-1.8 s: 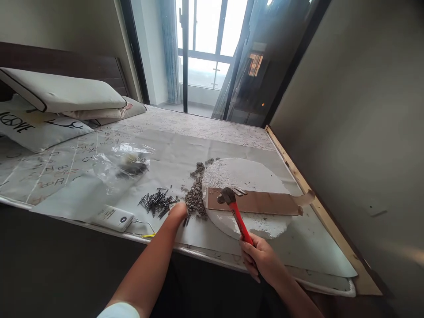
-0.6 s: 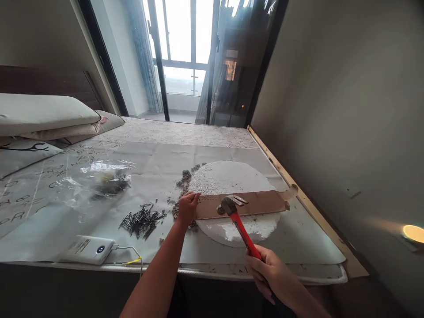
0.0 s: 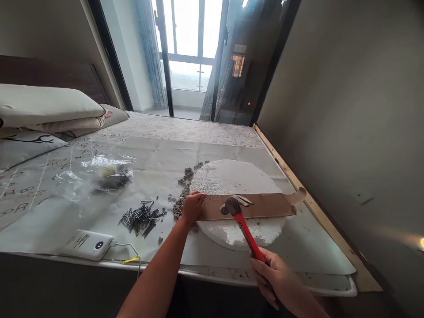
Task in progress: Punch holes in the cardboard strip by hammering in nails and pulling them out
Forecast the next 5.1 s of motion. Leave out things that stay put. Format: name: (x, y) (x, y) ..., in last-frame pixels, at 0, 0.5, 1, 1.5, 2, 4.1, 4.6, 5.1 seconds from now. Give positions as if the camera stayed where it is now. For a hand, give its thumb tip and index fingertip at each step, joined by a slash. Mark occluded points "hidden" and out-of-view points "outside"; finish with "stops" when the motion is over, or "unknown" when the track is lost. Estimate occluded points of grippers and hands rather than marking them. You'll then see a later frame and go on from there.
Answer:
red-handled claw hammer: (247, 233) (246, 232) (233, 213) (227, 212) (220, 219) (253, 263) (258, 269) (262, 273)
right hand: (247, 257)/(253, 267) (245, 253)/(250, 262) (229, 221)/(235, 227) (219, 219)/(225, 225) (215, 223)/(222, 226) (250, 289)/(258, 300) (257, 299)/(261, 304) (258, 299)/(262, 305)

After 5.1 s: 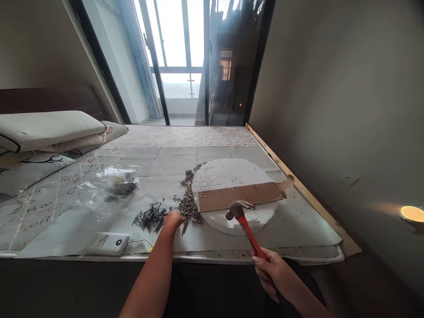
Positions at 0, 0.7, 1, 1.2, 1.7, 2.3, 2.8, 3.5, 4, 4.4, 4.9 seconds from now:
red-handled claw hammer: (252, 239) (250, 230) (249, 227) (249, 226) (247, 224) (228, 202) (224, 197) (223, 199) (220, 209) (226, 212) (245, 240)
left hand: (184, 219)/(182, 218) (205, 189)/(206, 191) (208, 189)/(208, 193) (208, 190)/(209, 193) (207, 191)/(209, 193) (208, 193)/(209, 196) (208, 194)/(208, 197) (207, 196)/(209, 199) (198, 193)/(198, 192) (184, 197)/(185, 196) (183, 233)/(182, 228)
right hand: (250, 256)/(255, 262) (249, 245)/(255, 257) (249, 241)/(256, 253) (249, 241)/(255, 254) (246, 239)/(253, 250) (226, 209)/(233, 214) (218, 205)/(222, 208) (218, 208)/(222, 210) (218, 216)/(221, 215) (222, 223)/(225, 222) (242, 258)/(247, 262)

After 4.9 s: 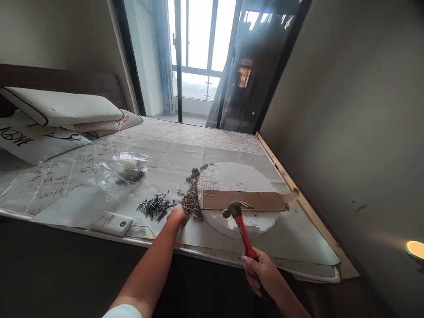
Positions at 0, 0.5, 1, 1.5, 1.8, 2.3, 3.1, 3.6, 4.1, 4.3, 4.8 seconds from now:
red-handled claw hammer: (246, 238) (255, 242) (254, 232) (252, 225) (246, 203) (235, 196) (233, 195) (225, 201) (223, 206) (227, 204) (231, 228)
small metal nail: hidden (200, 193) (214, 188) (215, 190) (215, 191) (215, 193) (214, 193) hidden hidden hidden hidden
left hand: (183, 225)/(183, 219) (199, 190)/(199, 190) (215, 186)/(214, 191) (216, 188)/(216, 192) (216, 190)/(216, 193) (215, 191)/(215, 196) (214, 193)/(215, 197) (205, 190)/(208, 190) (202, 191)/(205, 190) (201, 191)/(204, 189) (184, 204)/(185, 204)
right hand: (241, 254)/(244, 260) (251, 257)/(256, 268) (252, 246)/(254, 257) (249, 236)/(251, 246) (244, 208)/(251, 220) (229, 197)/(236, 205) (226, 199)/(230, 208) (222, 203)/(228, 211) (220, 207)/(225, 214) (222, 207)/(227, 215) (230, 236)/(233, 250)

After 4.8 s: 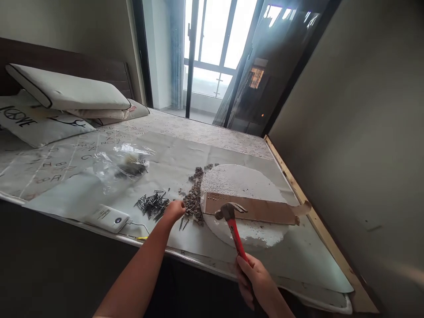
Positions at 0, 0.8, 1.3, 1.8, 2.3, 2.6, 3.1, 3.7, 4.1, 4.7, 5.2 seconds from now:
red-handled claw hammer: (238, 243) (257, 265) (266, 257) (264, 242) (264, 240) (265, 241) (263, 229) (241, 209) (243, 210) (244, 208) (249, 250)
left hand: (185, 205)/(186, 205) (192, 202)/(190, 197) (224, 189)/(220, 190) (224, 187)/(223, 192) (225, 191)/(224, 197) (225, 191)/(224, 197) (224, 193)/(222, 201) (223, 195)/(222, 202) (222, 197)/(224, 198) (208, 187)/(210, 185) (185, 218)/(184, 217)
right hand: (237, 253)/(239, 269) (257, 288)/(253, 294) (264, 277)/(264, 288) (266, 257)/(260, 267) (262, 254)/(259, 265) (265, 255)/(260, 267) (261, 243)/(262, 254) (238, 213)/(244, 219) (238, 214)/(242, 220) (237, 215)/(241, 222) (247, 268)/(249, 280)

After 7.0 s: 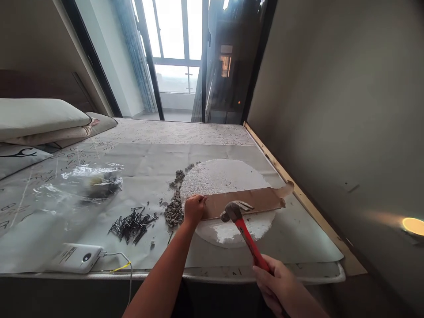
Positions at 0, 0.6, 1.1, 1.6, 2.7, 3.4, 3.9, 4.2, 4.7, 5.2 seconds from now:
red-handled claw hammer: (250, 243) (223, 215) (227, 207) (219, 219) (263, 274) hidden hidden hidden (246, 220) (231, 205)
small metal nail: hidden hidden hidden hidden (182, 208) (208, 196) (208, 198) stops
left hand: (206, 198)/(207, 202) (205, 200)/(207, 204) (205, 202)/(207, 205) (190, 200)/(191, 196) (183, 209)/(185, 208) (209, 194)/(209, 200) (209, 196)/(210, 200) (208, 197)/(210, 200) stops
right hand: (249, 263)/(254, 275) (218, 220)/(226, 224) (220, 218)/(226, 221) (215, 228)/(220, 229) (260, 303)/(261, 307) unknown

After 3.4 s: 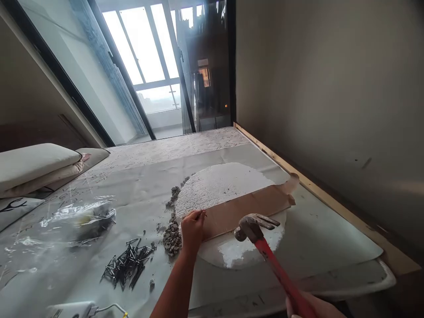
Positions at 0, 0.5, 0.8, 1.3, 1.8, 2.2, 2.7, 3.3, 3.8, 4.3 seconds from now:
red-handled claw hammer: hidden hidden hidden (247, 242) (225, 225) (223, 224) (220, 231) (216, 246) (264, 234) (252, 200)
left hand: (205, 211)/(207, 217) (206, 213)/(209, 217) (205, 214)/(209, 217) (205, 216)/(209, 220) (205, 217)/(209, 220) (205, 218)/(208, 222) (202, 222)/(204, 217) (188, 222)/(192, 218) (190, 232)/(193, 226) (193, 256)/(200, 251)

